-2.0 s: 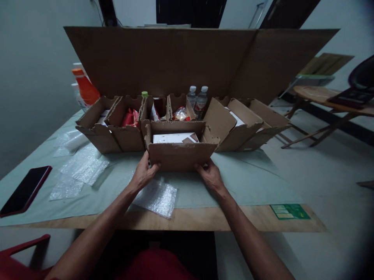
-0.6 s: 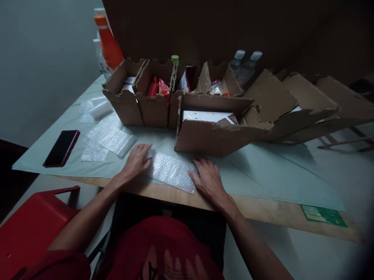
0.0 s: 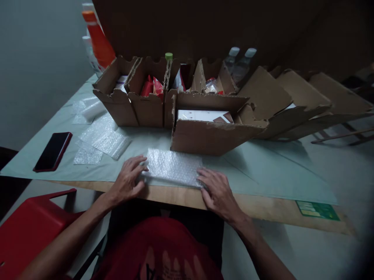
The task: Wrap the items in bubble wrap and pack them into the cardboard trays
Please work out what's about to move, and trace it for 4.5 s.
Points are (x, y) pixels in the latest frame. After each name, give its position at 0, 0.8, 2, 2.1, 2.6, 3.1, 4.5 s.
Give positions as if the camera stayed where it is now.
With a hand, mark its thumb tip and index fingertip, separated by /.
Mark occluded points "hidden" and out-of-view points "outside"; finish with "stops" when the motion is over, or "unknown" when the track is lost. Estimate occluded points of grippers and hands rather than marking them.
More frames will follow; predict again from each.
bubble wrap sheet: (174, 168) (177, 170) (173, 176) (171, 179) (158, 171) (154, 166) (154, 161)
left hand: (140, 175)/(147, 170) (157, 178)/(163, 169) (150, 165)/(154, 153) (148, 163)/(152, 149) (147, 160)/(156, 151) (147, 194)/(157, 185) (148, 178)/(147, 168)
right hand: (206, 184)/(198, 179) (201, 182)/(196, 179) (193, 172)/(191, 161) (192, 175)/(189, 165) (170, 182)/(164, 168) (168, 180)/(165, 176) (166, 180)/(155, 174)

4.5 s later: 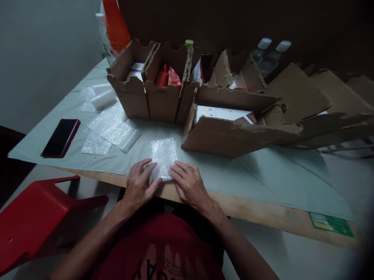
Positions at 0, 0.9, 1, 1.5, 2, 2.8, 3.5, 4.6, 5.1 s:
bubble wrap sheet: (164, 159) (163, 156) (164, 156) (167, 168) (184, 180) (194, 188) (314, 104) (277, 120) (268, 121)
left hand: (157, 176)/(157, 165) (157, 160)/(160, 154) (156, 158)/(157, 152) (169, 170)/(168, 164) (185, 184)/(183, 177) (195, 202)/(194, 192) (210, 159)/(205, 154) (205, 162)/(206, 159) (204, 162)/(205, 159)
right hand: (175, 179)/(164, 172) (169, 173)/(162, 165) (169, 169)/(162, 163) (175, 171)/(170, 166) (186, 179)/(185, 164) (201, 195)/(199, 183) (322, 101)/(316, 105) (280, 125)/(282, 127) (269, 125)/(263, 125)

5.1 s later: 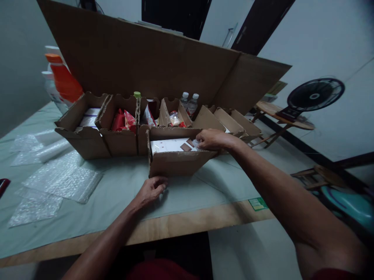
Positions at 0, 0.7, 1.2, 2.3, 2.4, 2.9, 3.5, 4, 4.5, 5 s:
cardboard tray with white carton: (178, 153) (178, 153) (180, 155) (136, 154) (174, 146) (191, 173) (215, 169) (220, 166) (220, 155) (206, 136)
bubble wrap sheet: (198, 144) (199, 147) (199, 147) (176, 144) (207, 142) (211, 164) (235, 169) (237, 175) (229, 171) (205, 143)
left hand: (167, 185)/(168, 181) (166, 184)/(166, 181) (161, 168)/(150, 151) (113, 186)/(93, 172) (144, 178)/(129, 159) (168, 202)/(158, 177) (185, 185)/(180, 164) (191, 179)/(185, 160) (200, 195)/(203, 171) (195, 192)/(197, 170)
right hand: (199, 146)/(197, 146) (218, 133)/(213, 134) (193, 163)/(192, 153) (171, 174)/(172, 159) (194, 168)/(195, 159) (206, 181)/(204, 170) (224, 187)/(225, 179) unknown

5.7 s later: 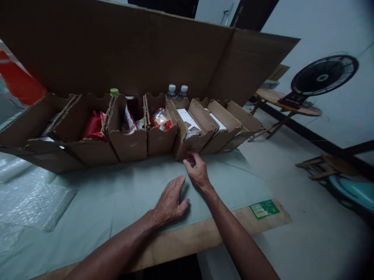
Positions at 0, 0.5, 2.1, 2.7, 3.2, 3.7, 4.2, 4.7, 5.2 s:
cardboard tray with white carton: (191, 130) (181, 113) stops
cardboard tray with cracker packet: (161, 125) (161, 125) (194, 190) (167, 158) (175, 155) (168, 157) stops
bubble wrap sheet: (35, 205) (35, 205) (35, 205) (35, 205) (35, 205) (35, 205) (25, 207) (25, 217) (96, 234)
left hand: (185, 201)/(186, 177) (185, 201)/(186, 178) (162, 204)/(156, 182) (143, 187)/(135, 170) (143, 189)/(132, 170) (163, 255)/(166, 232) (161, 264)/(163, 261) (150, 276)/outside (119, 275)/(114, 243)
right hand: (184, 160)/(184, 153) (187, 161)/(184, 155) (213, 218)/(216, 203) (186, 176)/(188, 171) (189, 181)/(188, 177) (123, 218)/(121, 213) (69, 190)/(71, 192) (61, 204)/(62, 206) (128, 233)/(131, 208)

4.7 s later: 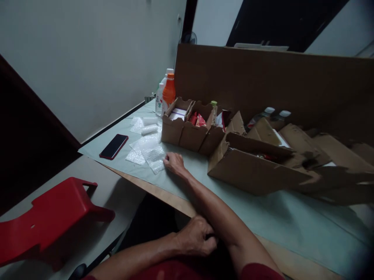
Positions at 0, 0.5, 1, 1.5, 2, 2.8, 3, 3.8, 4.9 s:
bubble wrap sheet: (154, 156) (189, 185) (188, 193) (186, 190) (185, 187) (187, 180) (186, 180) (185, 178) (193, 186)
left hand: (213, 241)/(212, 245) (192, 221)/(197, 199) (174, 213)/(182, 205) (178, 220)/(185, 208) (175, 207)/(183, 205) (178, 187)/(180, 174) (179, 188)/(180, 177) (180, 187)/(182, 181) (193, 190)/(195, 190)
right hand: (166, 160)/(166, 161) (206, 201)/(205, 188) (203, 206)/(201, 201) (184, 161)/(184, 159) (190, 176)/(188, 168) (197, 202)/(194, 191) (192, 200)/(187, 194) (190, 190)/(186, 185) (197, 192)/(196, 181)

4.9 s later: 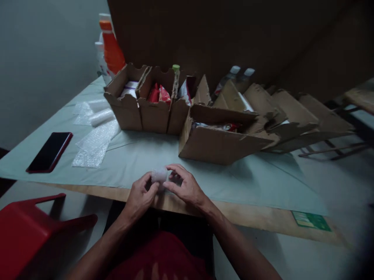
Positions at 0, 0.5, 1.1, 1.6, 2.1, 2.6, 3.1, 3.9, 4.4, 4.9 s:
cardboard tray with cracker packet: (222, 138) (222, 138) (223, 142) (223, 140) (215, 141) (196, 130) (190, 113) (211, 161) (225, 157) (234, 153)
bubble wrap sheet: (160, 177) (215, 193) (278, 142) (243, 147) hidden hidden hidden (251, 164) hidden hidden
left hand: (160, 182)/(163, 179) (193, 155)/(198, 135) (199, 151)/(205, 149) (201, 145)/(206, 142) (204, 147)/(190, 124) (181, 142)/(168, 120) (167, 133)/(160, 101) (199, 178)/(181, 151) (200, 162)/(196, 143) (204, 146)/(200, 131)
right hand: (164, 183)/(162, 169) (217, 188)/(213, 187) (289, 139)/(279, 133) (249, 142)/(245, 140) (251, 157)/(253, 146) (250, 157)/(244, 147) (268, 149)/(257, 132) (246, 179)/(245, 175) (259, 179)/(250, 157) (256, 179)/(269, 159)

